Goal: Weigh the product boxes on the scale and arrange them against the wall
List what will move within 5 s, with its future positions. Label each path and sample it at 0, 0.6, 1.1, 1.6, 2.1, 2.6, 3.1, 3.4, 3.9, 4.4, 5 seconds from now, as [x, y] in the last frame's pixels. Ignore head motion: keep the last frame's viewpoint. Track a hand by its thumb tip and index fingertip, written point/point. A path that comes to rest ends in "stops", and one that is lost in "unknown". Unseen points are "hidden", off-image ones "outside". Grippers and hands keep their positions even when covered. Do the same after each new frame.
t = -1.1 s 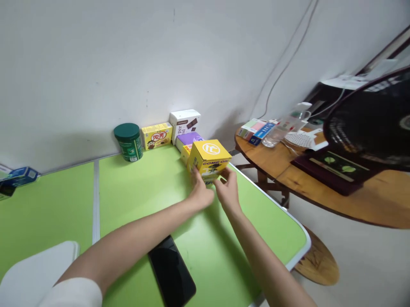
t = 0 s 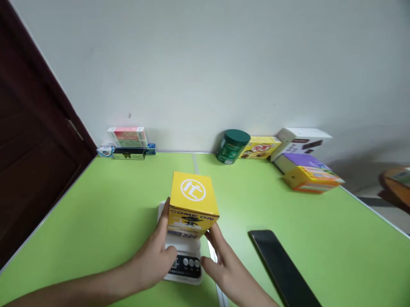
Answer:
yellow COME ON box: [192, 207] [183, 204] [99, 165] [94, 151] [97, 149] [98, 152] stops
orange soap pack: [312, 179] [312, 179] [312, 179] [312, 179] [312, 179] [312, 179] [312, 179] [312, 179] [312, 179] [317, 185] [255, 205]
left hand: [174, 250]/[170, 203] [167, 243]/[163, 197] [101, 172]/[99, 167] [93, 154]/[88, 157] [97, 152]/[92, 153] [116, 180]/[117, 173] [177, 238]/[185, 223] [256, 245]/[258, 229] [319, 198]/[302, 177] [320, 192]/[305, 171] [251, 214]/[245, 190]
right hand: [203, 259]/[202, 209] [190, 227]/[187, 206] [108, 183]/[116, 156] [103, 168]/[110, 160] [106, 165]/[111, 163] [115, 190]/[115, 188] [175, 245]/[172, 240] [267, 245]/[253, 226] [340, 203]/[346, 193] [331, 200]/[339, 193] [277, 221]/[269, 196]

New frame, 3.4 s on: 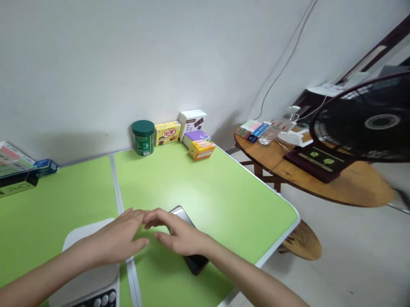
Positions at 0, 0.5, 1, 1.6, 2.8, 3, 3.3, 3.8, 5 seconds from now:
orange soap pack: [202, 150] [202, 150] [206, 153] [159, 194] [89, 234] [50, 222] [16, 201] outside outside
left hand: [150, 239]/[156, 218] [202, 165]/[194, 151] [204, 159]/[195, 146] [148, 207]/[144, 184] [25, 287]/[45, 235] outside outside outside [28, 290]/[46, 280]
right hand: [157, 234]/[143, 224] [213, 163]/[216, 154] [211, 162]/[213, 155] [167, 204]/[165, 181] [70, 257]/[76, 226] [20, 246]/[39, 214] outside/[22, 191] outside/[4, 187] [40, 288]/[32, 304]

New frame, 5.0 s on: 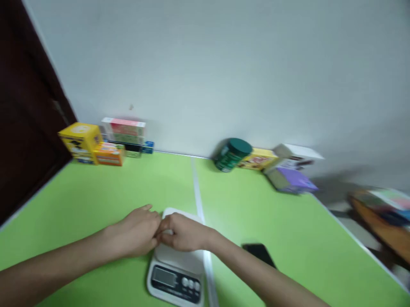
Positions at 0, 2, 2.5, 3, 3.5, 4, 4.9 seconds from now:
purple tissue pack: [290, 180] [300, 220] [194, 229] [186, 231] [185, 222] [128, 153] [118, 139]
left hand: [154, 235]/[158, 235] [329, 261]/[270, 203] [192, 302]/[169, 218] [140, 249]/[127, 213] unknown
right hand: [160, 240]/[153, 247] [336, 253]/[324, 228] [212, 297]/[215, 242] [230, 283]/[224, 236] [191, 259]/[188, 224] [123, 170]/[124, 157] [113, 149]/[113, 143]

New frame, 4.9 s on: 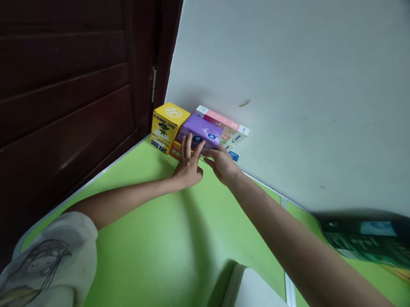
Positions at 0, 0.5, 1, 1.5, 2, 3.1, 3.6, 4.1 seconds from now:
flat yellow snack box: [398, 274] [398, 274] [398, 274] [398, 274] outside outside outside [215, 211]
left hand: [195, 167]/[207, 139] [201, 207]/[211, 194] unknown
right hand: [204, 152]/[204, 142] [214, 212]/[208, 189] unknown

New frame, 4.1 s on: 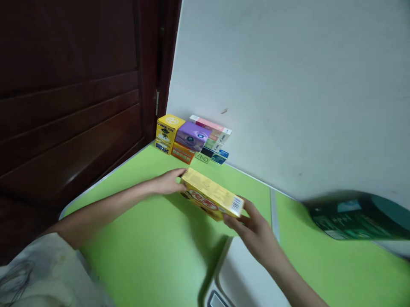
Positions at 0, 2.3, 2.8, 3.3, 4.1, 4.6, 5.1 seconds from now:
flat yellow snack box: [211, 195] hidden hidden hidden [160, 139] stops
dark green tub: [359, 217] [359, 217] [390, 211] [363, 226] [275, 279] [306, 285] [166, 158]
right hand: [224, 211]/[227, 196] [307, 290]/[299, 275] outside [373, 248]/outside outside/[357, 301] outside/[284, 272] [152, 175]/[173, 155]

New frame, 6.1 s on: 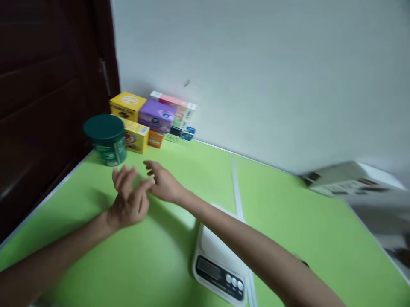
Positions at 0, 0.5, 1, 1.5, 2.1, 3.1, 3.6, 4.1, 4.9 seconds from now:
white Super Meal box: [352, 180] [352, 180] [352, 180] [348, 177] [302, 203] [266, 230] [204, 184] [80, 190] [84, 178]
left hand: [142, 194]/[148, 177] [262, 264]/[322, 291] [364, 207]/[368, 186] [337, 190]/[338, 170] [288, 226]/[296, 187] [235, 256]/[235, 199] [184, 218]/[173, 188] [88, 212]/[58, 203] [94, 196]/[62, 188]
right hand: [141, 183]/[143, 162] [291, 285]/[279, 276] [364, 205]/[370, 196] [370, 198]/[372, 189] [337, 254]/[337, 217] [276, 269]/[260, 241] [223, 207]/[214, 195] [174, 201]/[167, 187] [108, 206]/[103, 170]

